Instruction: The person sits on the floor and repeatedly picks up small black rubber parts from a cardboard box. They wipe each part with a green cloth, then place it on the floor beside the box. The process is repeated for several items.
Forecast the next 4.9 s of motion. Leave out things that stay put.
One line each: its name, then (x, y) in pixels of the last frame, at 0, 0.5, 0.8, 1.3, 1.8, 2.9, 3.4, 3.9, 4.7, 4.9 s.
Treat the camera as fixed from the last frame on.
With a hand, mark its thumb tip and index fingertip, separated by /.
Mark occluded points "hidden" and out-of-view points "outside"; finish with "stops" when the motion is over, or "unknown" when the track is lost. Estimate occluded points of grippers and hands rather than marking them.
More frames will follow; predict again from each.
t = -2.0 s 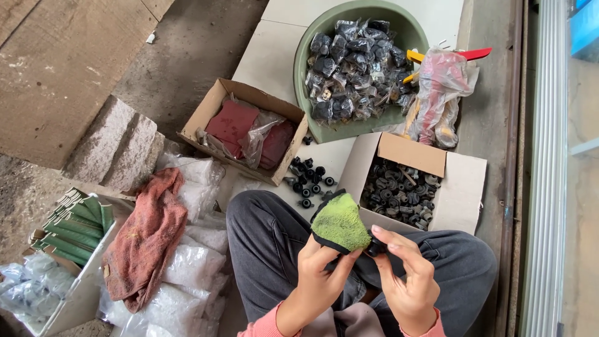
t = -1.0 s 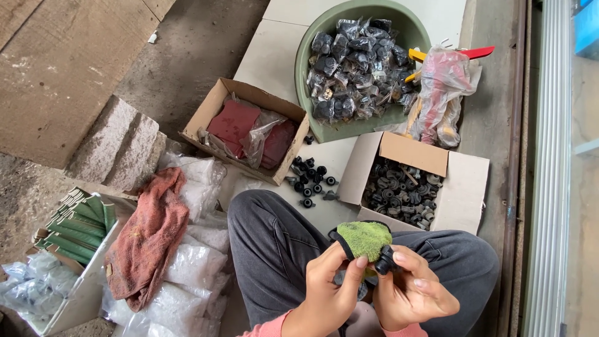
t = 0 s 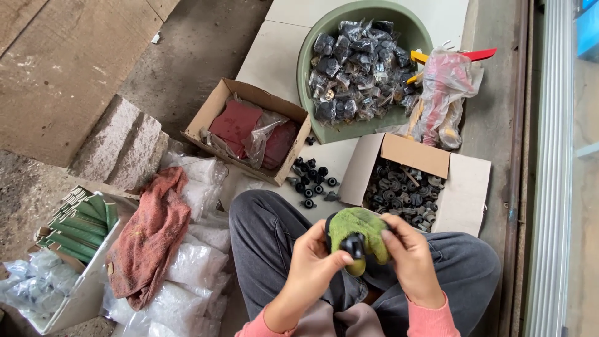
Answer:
green cloth with black edging: (358, 232) (349, 233) (351, 233) (358, 237) (358, 229) (351, 219) (325, 194) (322, 202) (340, 196) (340, 196)
small black rubber part: (354, 245) (350, 236) (353, 244) (363, 249) (356, 240) (339, 221) (319, 197) (310, 183) hidden hidden
left hand: (351, 255)/(346, 233) (365, 252)/(339, 225) (367, 257)/(347, 229) (354, 249)/(354, 243) (362, 249)/(348, 240) (329, 217)/(335, 219) (316, 200)/(318, 193) (313, 188)/(310, 177) (397, 178)/(399, 173) (395, 175)/(397, 174)
right hand: (383, 231)/(376, 218) (371, 253)/(367, 239) (367, 252)/(368, 253) (380, 242)/(379, 246) (368, 245)/(371, 246) (361, 233)/(359, 224) (324, 195)/(323, 188) (323, 187)/(319, 177) (387, 197)/(397, 182) (389, 197)/(396, 181)

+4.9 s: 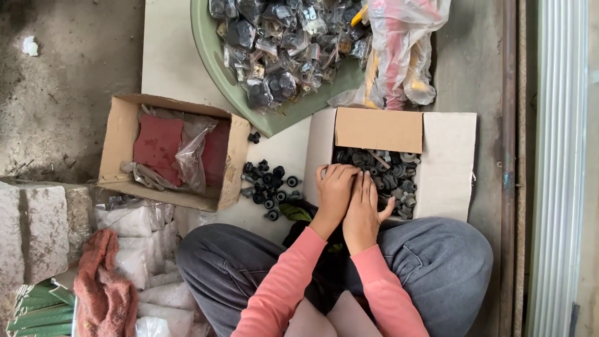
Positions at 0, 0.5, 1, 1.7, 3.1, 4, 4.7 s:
green cloth with black edging: (298, 213) (320, 241) (309, 252) (280, 295) outside outside outside
small black rubber part: hidden (309, 221) (288, 265) (273, 321) (268, 324) (279, 323) outside
left hand: (356, 173)/(358, 172) (307, 227)/(303, 216) (281, 271)/(284, 253) (279, 323)/(274, 312) (265, 332)/(265, 311) (279, 327)/(274, 322) outside
right hand: (356, 196)/(361, 174) (326, 241)/(332, 231) (335, 264)/(331, 254) (290, 324)/(281, 315) outside outside outside

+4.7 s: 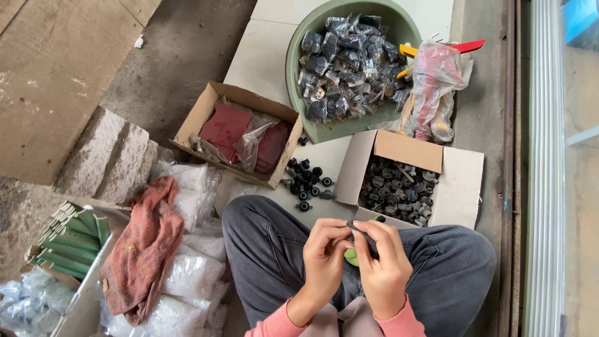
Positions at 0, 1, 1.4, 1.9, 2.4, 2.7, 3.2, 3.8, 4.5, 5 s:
green cloth with black edging: (358, 249) (356, 241) (349, 242) (354, 243) (354, 247) (355, 248) (367, 249) (363, 229) (361, 248) (360, 242)
small black rubber part: (349, 230) (339, 224) (339, 224) (342, 231) (343, 233) (347, 233) (361, 237) (351, 234) (350, 234) (345, 237)
left hand: (349, 235)/(350, 232) (332, 228)/(337, 219) (335, 230)/(335, 219) (339, 236)/(336, 232) (340, 240)/(337, 235) (344, 239)/(342, 235) (358, 243)/(358, 244) (347, 236)/(349, 229) (341, 234)/(345, 236) (345, 238)/(349, 224)
right hand: (359, 231)/(358, 225) (375, 231)/(371, 226) (355, 240)/(354, 237) (360, 238)/(360, 239) (358, 242)/(355, 241) (362, 241)/(358, 241) (373, 245)/(388, 251) (366, 247)/(377, 232) (361, 242)/(378, 231) (358, 243)/(371, 230)

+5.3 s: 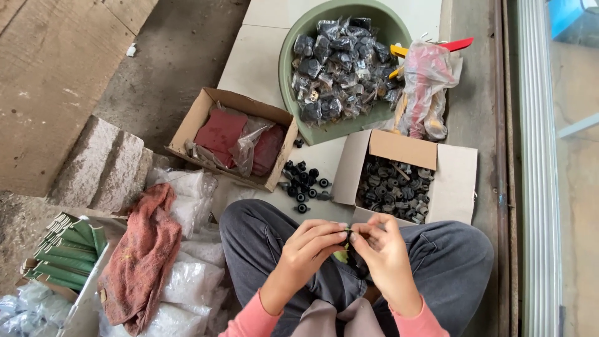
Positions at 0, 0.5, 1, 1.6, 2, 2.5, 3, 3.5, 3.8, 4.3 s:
green cloth with black edging: (348, 251) (351, 230) (343, 246) (340, 254) (341, 257) (354, 256) (349, 257) (349, 259) (352, 251) (352, 253)
small black rubber part: (345, 238) (328, 228) (331, 231) (337, 236) (338, 241) (336, 233) (344, 240) stops
left hand: (343, 243)/(346, 234) (327, 234)/(329, 217) (328, 235)/(328, 224) (333, 240)/(333, 234) (335, 246)/(334, 237) (330, 234)/(335, 229) (342, 246)/(341, 238) (339, 244)/(342, 238) (336, 245)/(339, 236) (341, 242)/(342, 235)
right hand: (354, 236)/(368, 226) (362, 228)/(361, 224) (336, 248)/(338, 232) (350, 240)/(347, 235) (351, 249)/(350, 244) (366, 256)/(363, 252) (354, 243)/(352, 242) (362, 251)/(362, 251) (357, 251)/(358, 252) (357, 249)/(358, 249)

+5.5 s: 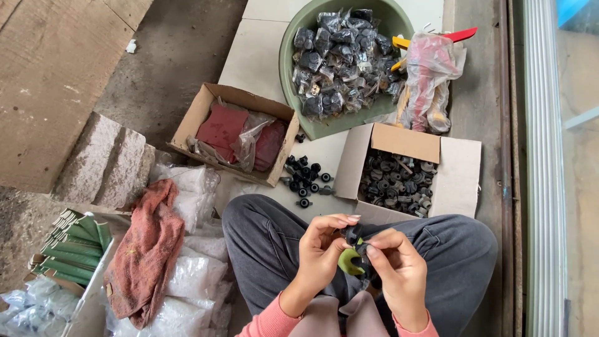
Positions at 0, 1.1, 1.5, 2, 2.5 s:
green cloth with black edging: (357, 261) (351, 232) (348, 232) (347, 231) (349, 224)
small black rubber part: (352, 233) (340, 219) (331, 215) (336, 216) (336, 219)
left hand: (348, 236)/(343, 227) (338, 225)/(335, 211) (332, 221)/(325, 210) (336, 222)/(330, 210) (335, 225)/(332, 211)
right hand: (371, 248)/(373, 248) (355, 230)/(354, 230) (352, 227)/(351, 227) (358, 223)/(351, 224) (357, 224)/(350, 228)

